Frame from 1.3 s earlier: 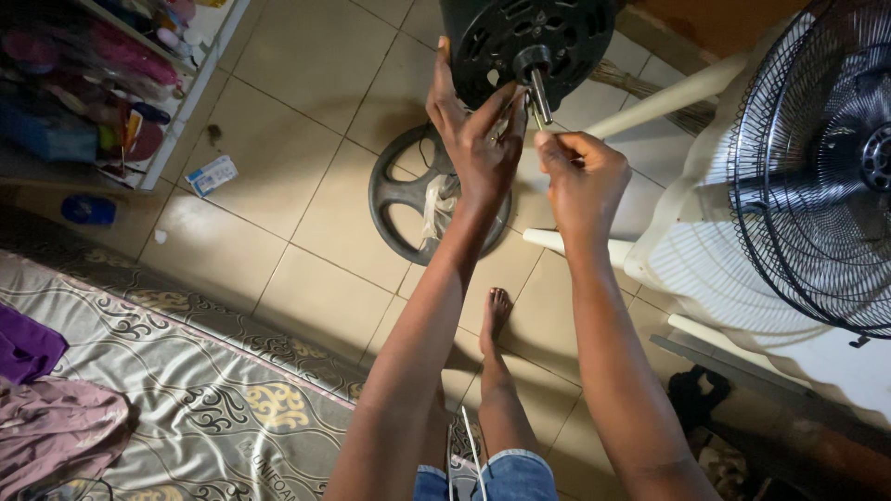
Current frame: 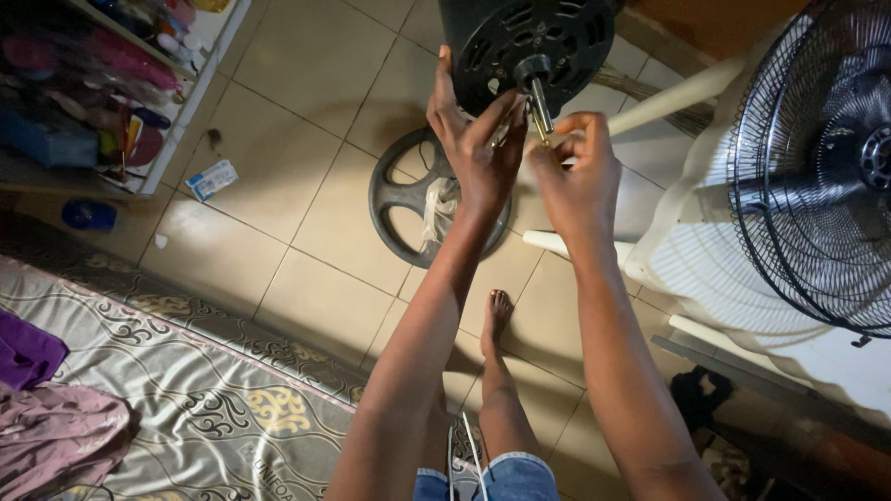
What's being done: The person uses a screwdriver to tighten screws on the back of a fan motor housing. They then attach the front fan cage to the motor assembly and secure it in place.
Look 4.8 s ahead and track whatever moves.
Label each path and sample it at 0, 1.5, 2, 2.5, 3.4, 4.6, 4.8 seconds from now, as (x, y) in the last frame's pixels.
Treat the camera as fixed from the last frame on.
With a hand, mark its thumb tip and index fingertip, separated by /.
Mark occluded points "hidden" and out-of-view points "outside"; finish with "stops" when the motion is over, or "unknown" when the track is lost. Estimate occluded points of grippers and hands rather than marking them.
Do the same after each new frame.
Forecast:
yellow-handled screwdriver: (544, 135) (552, 134) (555, 143) (553, 138) (520, 152) (525, 144) (519, 170)
left hand: (520, 103)/(513, 91) (522, 106)/(511, 89) (519, 104)/(510, 88) (518, 107)/(509, 90) (494, 114)/(427, 65) stops
right hand: (536, 147)/(555, 133) (550, 137)/(565, 141) (538, 145)/(555, 142) (547, 145)/(562, 138) (515, 153)/(528, 155) (525, 145)/(536, 141) (516, 159)/(521, 152)

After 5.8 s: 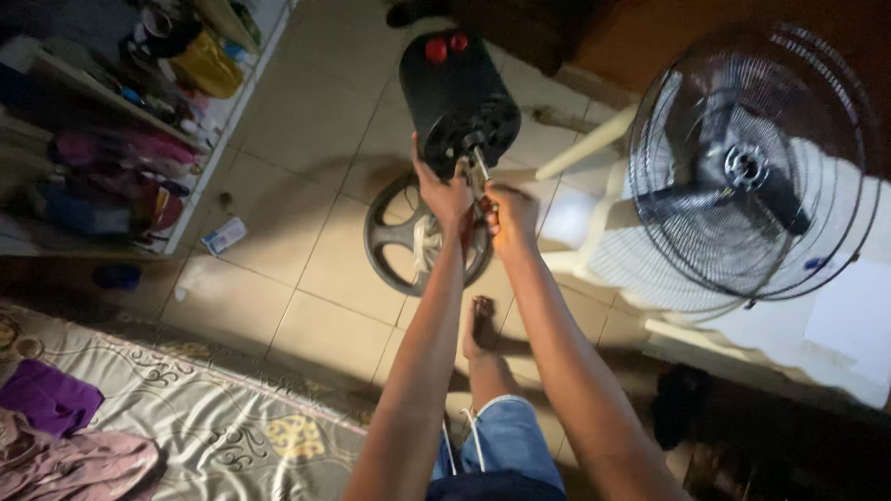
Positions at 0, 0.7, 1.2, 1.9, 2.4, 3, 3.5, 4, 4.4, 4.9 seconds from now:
yellow-handled screwdriver: (486, 193) (483, 204) (486, 195) (474, 213) (482, 212) (484, 208) (471, 216) (470, 225) (482, 209) (481, 227)
left hand: (461, 163)/(410, 133) (455, 181)/(412, 148) (448, 186)/(408, 172) (450, 191)/(442, 193) (447, 191)/(431, 180) (440, 190)/(428, 182) (442, 190)/(429, 179) (450, 191)/(436, 178) (449, 190)/(434, 176) (439, 198)/(428, 190)
right hand: (486, 186)/(489, 187) (484, 193)/(483, 196) (487, 202)/(493, 197) (469, 211)/(476, 213) (477, 213)/(485, 210) (482, 211)/(490, 206) (471, 222)/(477, 213) (472, 216)/(468, 220) (483, 213)/(490, 210) (478, 230)/(475, 235)

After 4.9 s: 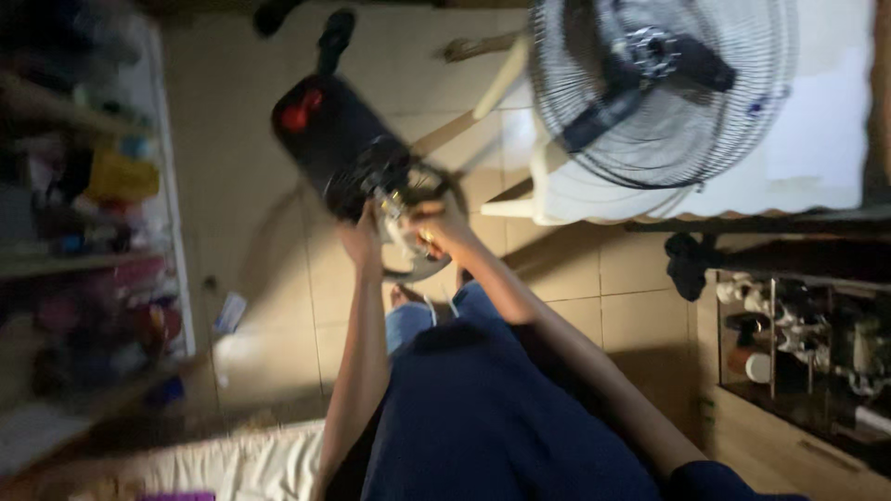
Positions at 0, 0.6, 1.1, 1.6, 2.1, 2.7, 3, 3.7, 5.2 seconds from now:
yellow-handled screwdriver: (414, 218) (704, 135) (698, 51) (762, 41) outside (569, 103) (519, 67) (518, 45) (495, 208)
black wire fan cage with open hub: (657, 58) (657, 58) (676, 12) (681, 11) (645, 42) (365, 222) (328, 202) (341, 195) (321, 204)
left hand: (370, 204)/(358, 202) (458, 229)/(455, 223) (580, 83)/(567, 96) (584, 88)/(563, 76) (482, 185)/(461, 176) (270, 370)/(260, 365) (253, 353)/(246, 338) (274, 360)/(268, 349) (152, 310)/(163, 313)
right hand: (412, 223)/(413, 228) (686, 136)/(686, 137) (687, 56)/(692, 60) (738, 44)/(741, 45) outside (548, 105)/(560, 92) (495, 75)/(507, 60) (504, 60)/(507, 42) (482, 207)/(480, 203)

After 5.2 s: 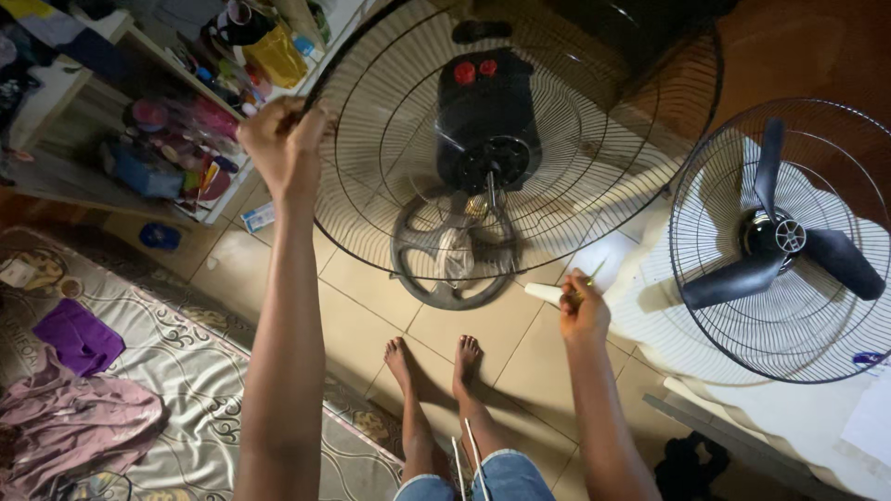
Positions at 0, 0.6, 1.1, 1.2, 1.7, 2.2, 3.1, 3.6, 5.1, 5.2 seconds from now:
yellow-handled screwdriver: (586, 285) (538, 160) (538, 144) (535, 141) (530, 134) (519, 126) (531, 129) (508, 133) (544, 144) (549, 145)
black wire fan cage with open hub: (504, 146) (510, 139) (511, 129) (509, 129) (506, 124) (501, 121) (495, 132) (500, 135) (514, 141) (514, 141)
left hand: (314, 109)/(316, 119) (338, 61)/(326, 81) (358, 41)/(355, 57) (360, 45)/(358, 50) (367, 34)/(362, 34) (376, 30)/(369, 25) (390, 10)/outside (373, 31)/(366, 18) (496, 153)/(495, 160) (498, 151)/(499, 157)
right hand: (577, 276)/(576, 273) (509, 163)/(511, 155) (509, 147)/(512, 137) (506, 146)/(508, 138) (507, 136)/(512, 134) (499, 136)/(502, 139) (494, 137)/(540, 114) (498, 142)/(509, 139) (512, 144)/(527, 148) (512, 148)/(531, 148)

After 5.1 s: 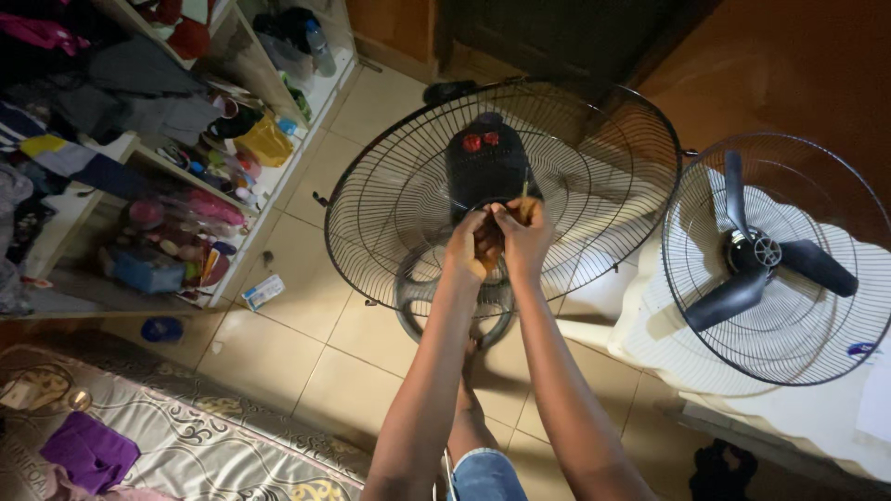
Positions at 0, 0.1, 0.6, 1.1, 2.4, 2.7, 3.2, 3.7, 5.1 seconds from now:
yellow-handled screwdriver: (525, 202) (530, 202) (512, 248) (512, 245) (501, 243) (502, 248) (502, 247) (502, 251) (505, 256)
black wire fan cage with open hub: (496, 200) (496, 201) (498, 204) (501, 208) (496, 209) (494, 208) (491, 208) (495, 219) (509, 220)
left hand: (480, 211)/(481, 217) (483, 209)/(484, 214) (484, 211)/(491, 215) (486, 216)/(484, 226) (485, 213)/(479, 231) (485, 211)/(478, 228) (480, 210)/(482, 223) (423, 169)/(398, 130) (439, 204)/(458, 178)
right hand: (496, 206)/(510, 207) (497, 210)/(514, 207) (505, 254)/(510, 243) (506, 253)/(512, 239) (495, 253)/(500, 246) (511, 240)/(510, 245) (505, 243)/(508, 241) (497, 255)/(504, 252) (509, 248)/(501, 249)

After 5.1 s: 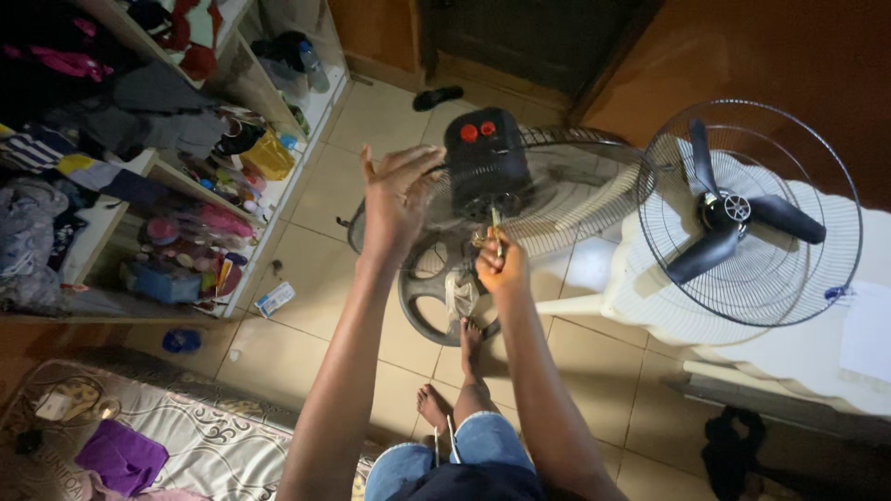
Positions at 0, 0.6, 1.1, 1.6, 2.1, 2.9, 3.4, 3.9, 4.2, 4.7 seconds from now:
yellow-handled screwdriver: (497, 235) (502, 236) (503, 219) (499, 223) (500, 222) (497, 220) (499, 217) (500, 221) (551, 307) (614, 436)
black wire fan cage with open hub: (497, 199) (497, 201) (509, 183) (507, 189) (509, 188) (506, 187) (506, 184) (503, 188) (500, 205) (505, 225)
left hand: (428, 179)/(442, 152) (434, 182)/(439, 158) (401, 198)/(402, 174) (393, 187)/(394, 173) (396, 190)/(398, 176) (394, 186)/(395, 170) (397, 188)/(396, 175) (394, 189)/(393, 175) (395, 190)/(390, 173) (401, 204)/(377, 162)
right hand: (500, 227)/(492, 229) (508, 228)/(505, 230) (505, 218)/(500, 222) (496, 219)/(497, 223) (501, 220)/(497, 220) (498, 217)/(492, 217) (497, 218)/(495, 220) (501, 217)/(499, 221) (549, 296)/(549, 303) (617, 426)/(611, 423)

